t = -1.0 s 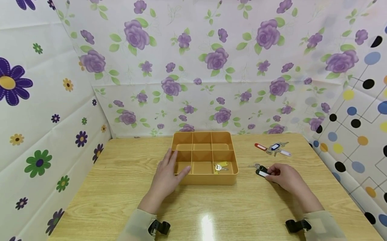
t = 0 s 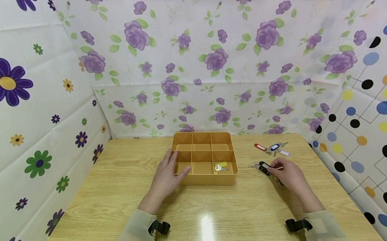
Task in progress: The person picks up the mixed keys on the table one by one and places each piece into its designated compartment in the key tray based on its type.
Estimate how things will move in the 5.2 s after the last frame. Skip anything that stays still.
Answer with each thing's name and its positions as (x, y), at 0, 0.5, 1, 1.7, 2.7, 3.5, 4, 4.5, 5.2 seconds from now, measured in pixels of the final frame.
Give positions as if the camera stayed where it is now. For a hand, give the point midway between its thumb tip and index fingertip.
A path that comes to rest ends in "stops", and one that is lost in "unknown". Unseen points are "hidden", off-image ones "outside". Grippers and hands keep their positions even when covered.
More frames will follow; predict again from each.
key with black tag: (265, 165) (263, 163) (259, 170) (257, 170) (251, 153) (236, 148) (231, 146) (220, 148) (208, 155)
right hand: (264, 168) (262, 163) (260, 170) (257, 169) (250, 154) (236, 149) (231, 145) (221, 148) (210, 155)

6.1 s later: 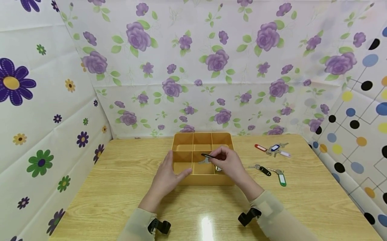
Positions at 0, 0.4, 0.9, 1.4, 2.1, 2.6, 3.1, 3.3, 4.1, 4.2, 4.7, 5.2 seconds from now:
right hand: (207, 157) (207, 157) (207, 156) (216, 155) (229, 153) (238, 152) (244, 154) (247, 153) (255, 159) (255, 160) (255, 164) (255, 166)

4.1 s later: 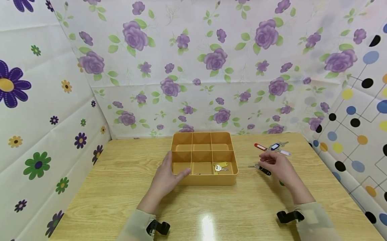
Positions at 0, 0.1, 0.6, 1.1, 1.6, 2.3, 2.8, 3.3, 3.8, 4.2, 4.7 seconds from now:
key with black tag: (261, 169) (261, 169) (260, 168) (260, 168) (260, 168) (261, 170) (263, 172) (259, 165) (257, 160) (254, 159) (254, 156)
right hand: (254, 159) (255, 160) (255, 164) (255, 165) (254, 167) (255, 168) (256, 166) (256, 157) (256, 151) (254, 148) (254, 146)

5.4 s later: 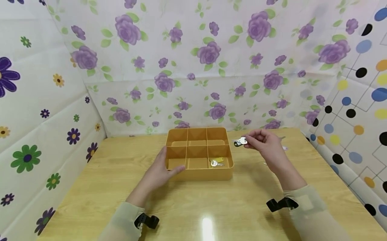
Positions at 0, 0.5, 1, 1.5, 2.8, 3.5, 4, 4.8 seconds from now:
key with black tag: (240, 142) (234, 141) (220, 143) (210, 146) (201, 156) (198, 166) stops
right hand: (242, 137) (238, 137) (223, 137) (212, 139) (201, 149) (200, 148) (200, 147) (211, 148)

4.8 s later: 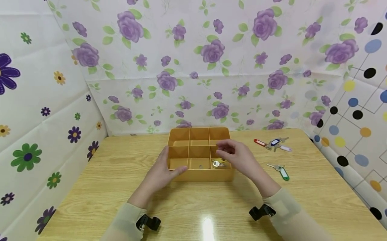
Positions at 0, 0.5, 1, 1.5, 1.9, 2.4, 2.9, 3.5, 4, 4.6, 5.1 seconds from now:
right hand: (214, 148) (226, 150) (242, 153) (256, 156) (267, 158) (275, 161) (277, 161) (274, 162) (275, 164) stops

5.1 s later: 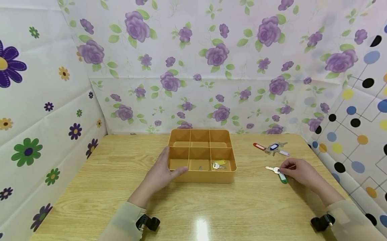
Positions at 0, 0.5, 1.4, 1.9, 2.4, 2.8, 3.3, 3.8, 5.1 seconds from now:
key with green tag: (281, 175) (280, 170) (270, 158) (263, 153) (255, 150) (250, 149) (243, 148) (232, 147) (201, 149)
right hand: (275, 169) (275, 162) (268, 152) (263, 148) (257, 145) (253, 144) (247, 143) (235, 143) (205, 142)

